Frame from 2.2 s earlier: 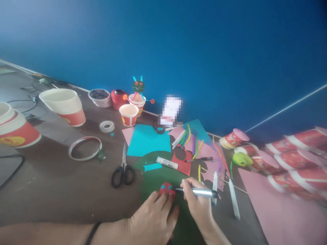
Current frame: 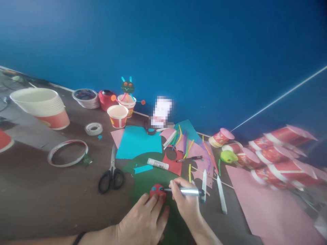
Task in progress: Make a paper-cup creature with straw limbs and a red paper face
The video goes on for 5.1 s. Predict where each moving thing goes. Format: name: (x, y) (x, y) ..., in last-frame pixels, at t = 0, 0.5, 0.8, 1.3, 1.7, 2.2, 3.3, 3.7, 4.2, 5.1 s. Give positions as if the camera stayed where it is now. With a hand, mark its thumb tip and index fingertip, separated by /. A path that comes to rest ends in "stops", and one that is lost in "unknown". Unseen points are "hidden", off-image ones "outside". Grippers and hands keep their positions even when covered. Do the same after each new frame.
silver and black marker: (183, 191) (184, 191) (183, 191) (187, 190) (183, 190) (184, 189) (183, 188) (184, 188) (185, 187) (185, 185)
black marker cap: hidden hidden hidden hidden hidden hidden hidden (157, 240) (157, 242) outside
left hand: (166, 232)/(169, 208) (169, 234)/(168, 207) (168, 233)/(169, 207) (169, 235)/(168, 207) (166, 232)/(167, 206) (165, 229)/(167, 204) (165, 228)/(167, 204) (166, 228)/(168, 203) (166, 229)/(168, 204) (167, 242)/(171, 214)
right hand: (172, 182)/(171, 191) (172, 182)/(170, 191) (172, 181)/(171, 190) (174, 181)/(173, 190) (173, 180)/(172, 190) (174, 179)/(172, 188) (175, 178)/(172, 187) (176, 178)/(173, 187) (176, 179)/(174, 189) (178, 171)/(173, 181)

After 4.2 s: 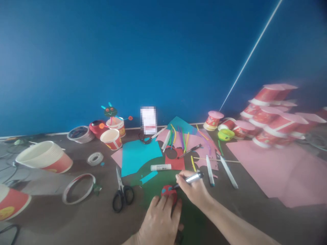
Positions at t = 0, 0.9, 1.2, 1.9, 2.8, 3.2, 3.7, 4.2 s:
silver and black marker: (189, 180) (184, 178) (186, 180) (179, 183) stops
black marker cap: (179, 238) outside outside outside hidden hidden outside outside
left hand: (185, 224)/(180, 201) (189, 235)/(184, 209) (187, 238)/(184, 209) (187, 237)/(187, 207) (187, 236)/(187, 206) (188, 235)/(186, 207) (187, 237)/(186, 207) (186, 237)/(186, 207)
right hand: (178, 175)/(180, 185) (174, 169)/(174, 179) (175, 171)/(177, 184) (170, 174)/(175, 186) stops

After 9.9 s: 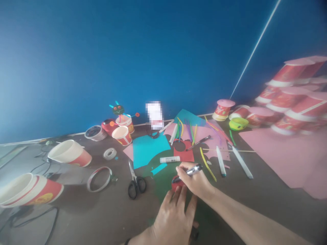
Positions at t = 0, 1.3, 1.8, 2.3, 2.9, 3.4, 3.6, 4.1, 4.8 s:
silver and black marker: (189, 173) (191, 171) (197, 166) (193, 169) (196, 167) stops
right hand: (178, 166)/(182, 177) (181, 164)/(185, 175) (185, 160)/(190, 171) stops

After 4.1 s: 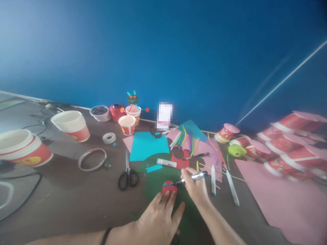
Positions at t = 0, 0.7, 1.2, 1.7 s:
silver and black marker: (191, 178) (192, 179) (204, 173) (211, 172)
black marker cap: (175, 240) (176, 237) (173, 219) (162, 208)
left hand: (183, 231)/(183, 204) (182, 229)/(184, 202) (175, 210)/(185, 194) (170, 202)/(175, 196)
right hand: (182, 169)/(184, 181) (183, 169)/(184, 181) (198, 162)/(196, 170) (204, 161)/(200, 169)

